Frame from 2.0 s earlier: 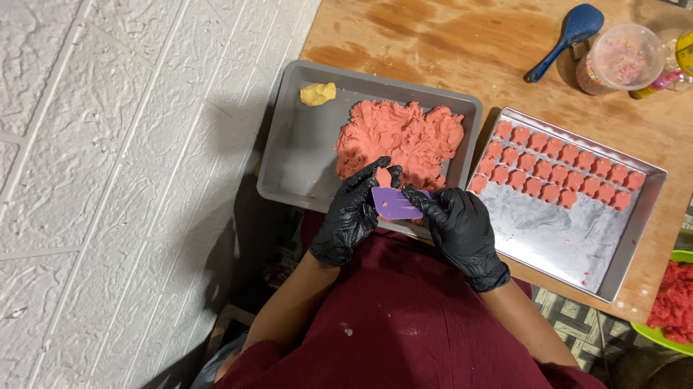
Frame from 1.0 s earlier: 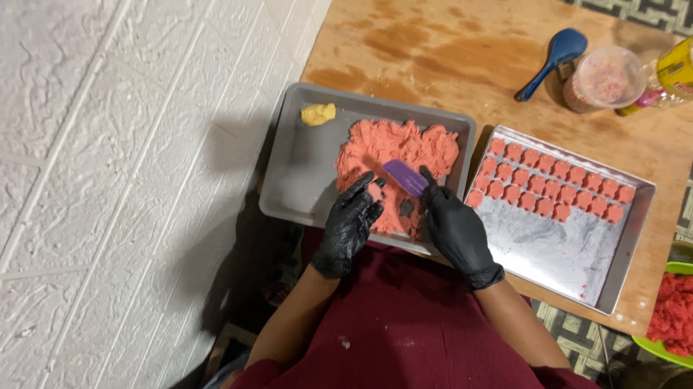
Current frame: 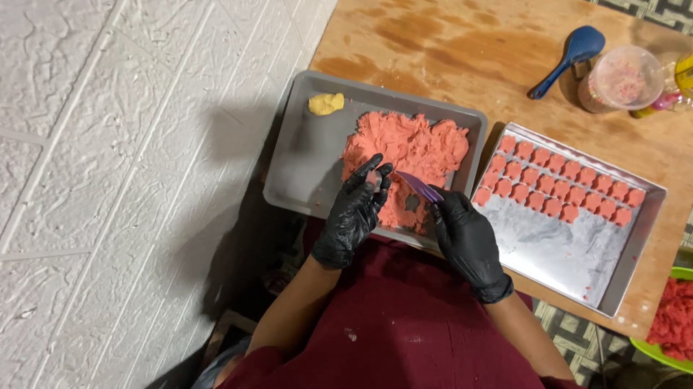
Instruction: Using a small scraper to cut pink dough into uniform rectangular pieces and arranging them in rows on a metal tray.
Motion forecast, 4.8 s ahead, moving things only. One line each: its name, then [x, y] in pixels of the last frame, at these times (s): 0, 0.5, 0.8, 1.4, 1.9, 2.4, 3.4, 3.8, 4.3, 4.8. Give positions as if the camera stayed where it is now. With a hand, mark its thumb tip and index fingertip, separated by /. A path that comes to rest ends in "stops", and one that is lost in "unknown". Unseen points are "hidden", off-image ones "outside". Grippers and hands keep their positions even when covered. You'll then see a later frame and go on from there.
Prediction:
purple spatula: [421, 188] [425, 190] [426, 191] [441, 185] [437, 194] [432, 203] [398, 184] [403, 176] [397, 173] [390, 179]
small metal cookie cutter: [374, 179] [373, 185] [374, 177] [377, 161] [378, 160] [386, 170] [389, 185] [391, 190] [368, 181] [370, 179]
flower-shaped pink dough piece: [374, 179] [373, 185] [374, 180] [376, 169] [378, 160] [386, 170] [389, 185] [391, 190] [368, 181] [370, 180]
left hand: [375, 183]/[378, 159] [386, 188]/[381, 161] [376, 193]/[380, 161] [377, 165]/[381, 151] [374, 161]/[376, 160] [385, 176]/[384, 151] [391, 190]/[385, 178] [388, 192]/[385, 181] [375, 188]/[367, 166] [369, 177]/[365, 164]
right hand: [434, 208]/[432, 199] [436, 211]/[438, 203] [437, 213]/[439, 205] [454, 213]/[452, 204] [570, 208]/[568, 194] [448, 220]/[439, 197] [415, 214]/[408, 194] [417, 207]/[417, 184] [411, 201]/[401, 176] [411, 200]/[410, 175]

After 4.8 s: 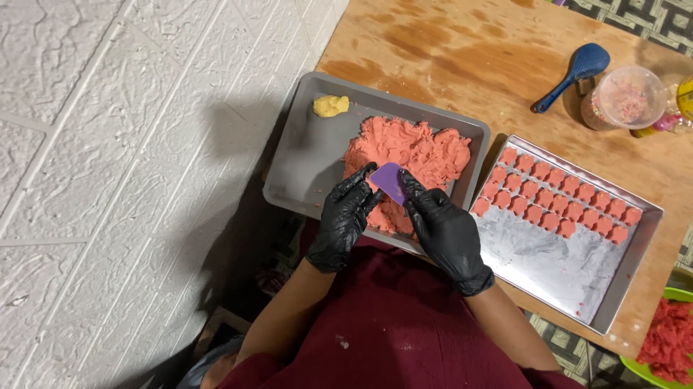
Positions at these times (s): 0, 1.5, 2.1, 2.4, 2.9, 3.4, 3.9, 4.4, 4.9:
purple spatula: [391, 184] [387, 191] [416, 181] [419, 194] [416, 183] [401, 199] [417, 189] [392, 188] [405, 187]
left hand: [370, 181]/[367, 167] [390, 219]/[387, 204] [374, 199]/[365, 169] [383, 203]/[378, 174] [366, 179]/[371, 161] [376, 182]/[372, 161] [382, 195]/[392, 172] [373, 192]/[362, 162] [378, 196]/[370, 170]
right hand: [412, 206]/[411, 181] [408, 202]/[411, 188] [429, 191]/[433, 159] [420, 196]/[432, 188] [427, 195]/[432, 191] [415, 210]/[415, 194] [420, 197]/[423, 185] [406, 209]/[406, 167] [414, 208]/[419, 169]

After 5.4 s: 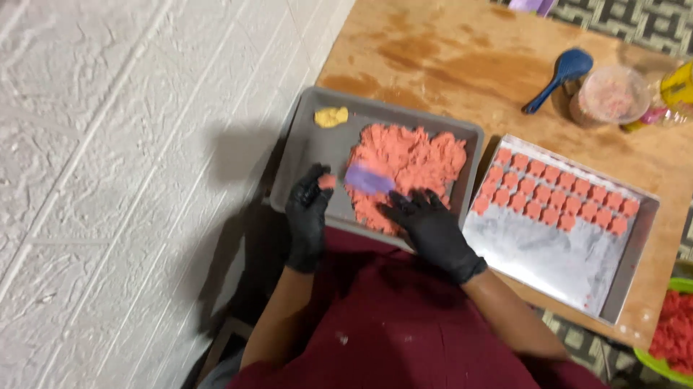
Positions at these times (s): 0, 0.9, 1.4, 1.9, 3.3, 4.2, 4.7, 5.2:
small metal cookie cutter: [327, 182] [422, 225] [497, 237] [501, 236] [523, 233] [489, 220] [486, 222] hidden
flower-shaped pink dough piece: [327, 182] [422, 225] [497, 237] [501, 236] [523, 233] [489, 220] [486, 222] hidden
left hand: [332, 186]/[320, 170] [418, 227]/[421, 183] [427, 234]/[434, 194] [461, 233]/[470, 198] [493, 248]/[502, 200] [486, 231]/[497, 207] [492, 228]/[498, 203] [487, 230]/[490, 210]
right hand: [406, 229]/[382, 206] [423, 238]/[425, 207] [493, 250]/[515, 210] [525, 261]/[533, 243] [513, 244]/[529, 214] [510, 246]/[513, 245] [496, 252]/[501, 241] [498, 242]/[511, 222]

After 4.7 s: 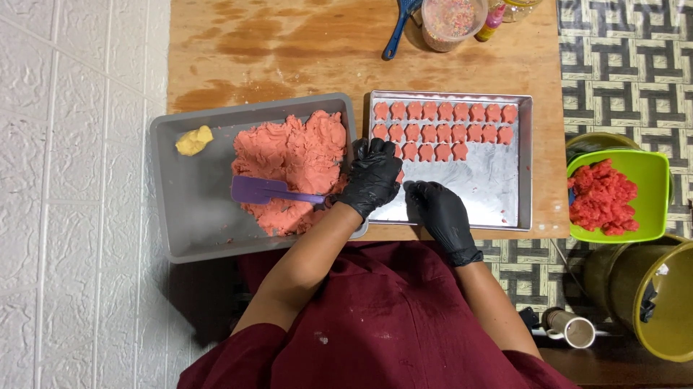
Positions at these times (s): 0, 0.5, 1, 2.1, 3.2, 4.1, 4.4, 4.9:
left hand: [405, 179]/[402, 153] [400, 184]/[395, 164] [396, 185]/[395, 165] [396, 180]/[394, 162] [391, 184]/[397, 164] [396, 182]/[395, 167] [398, 181]/[395, 167] [402, 176]/[399, 158]
right hand: [411, 203]/[413, 190] [406, 195]/[410, 171] [398, 193]/[412, 192] [413, 185]/[401, 174] [414, 178]/[405, 170] [407, 188]/[410, 167] [405, 191]/[409, 172] [403, 186]/[402, 177]

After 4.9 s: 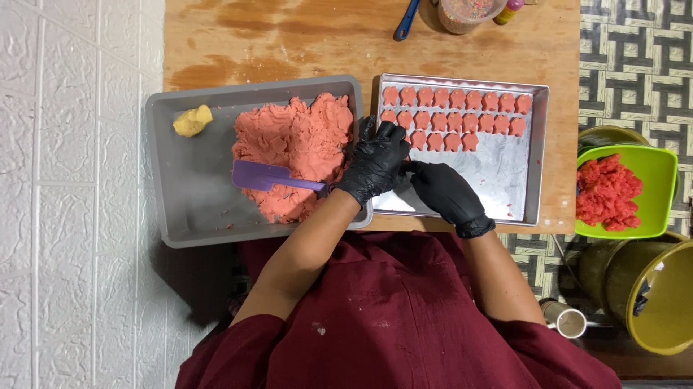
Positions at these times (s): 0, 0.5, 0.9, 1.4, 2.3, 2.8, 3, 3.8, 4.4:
purple spatula: [265, 176] [265, 176] [265, 176] [265, 176] [265, 176] [265, 176] [265, 176] [261, 175] [271, 156]
small metal cookie cutter: hidden hidden hidden hidden [397, 160] [317, 174] [291, 194] [252, 190] [248, 197]
left hand: [408, 166]/[405, 147] [403, 171]/[403, 154] [404, 170]/[403, 155] [404, 171]/[402, 155] [401, 173]/[404, 150] [326, 184]/[316, 157] [309, 185]/[292, 173] [265, 190]/[246, 178] [262, 200]/[243, 184]
right hand: [409, 177]/[408, 166] [421, 179]/[413, 162] [414, 180]/[405, 160] [411, 180]/[403, 159] [438, 180]/[431, 162] [405, 170]/[415, 148] [401, 171]/[413, 152] [320, 194]/[315, 170] [308, 177]/[297, 141]

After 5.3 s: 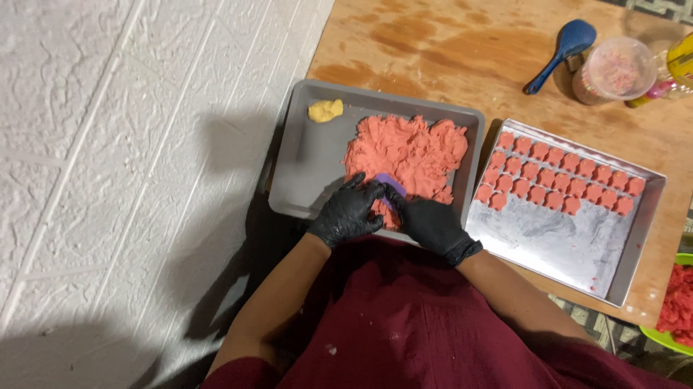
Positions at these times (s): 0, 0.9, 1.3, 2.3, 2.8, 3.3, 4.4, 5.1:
purple spatula: [389, 188] [398, 188] [389, 189] [392, 179] [393, 194] [397, 202] [395, 195] [383, 193]
left hand: [384, 218]/[384, 189] [383, 218]/[388, 185] [374, 202]/[367, 171] [377, 206]/[372, 173] [374, 201]/[364, 175] [365, 195]/[348, 166] [359, 189]/[337, 164] [360, 189]/[339, 165]
right hand: [395, 217]/[391, 200] [402, 208]/[394, 191] [410, 191]/[399, 177] [404, 194]/[401, 178] [409, 211]/[404, 179] [406, 221]/[398, 201] [411, 214]/[405, 197] [397, 207]/[402, 186]

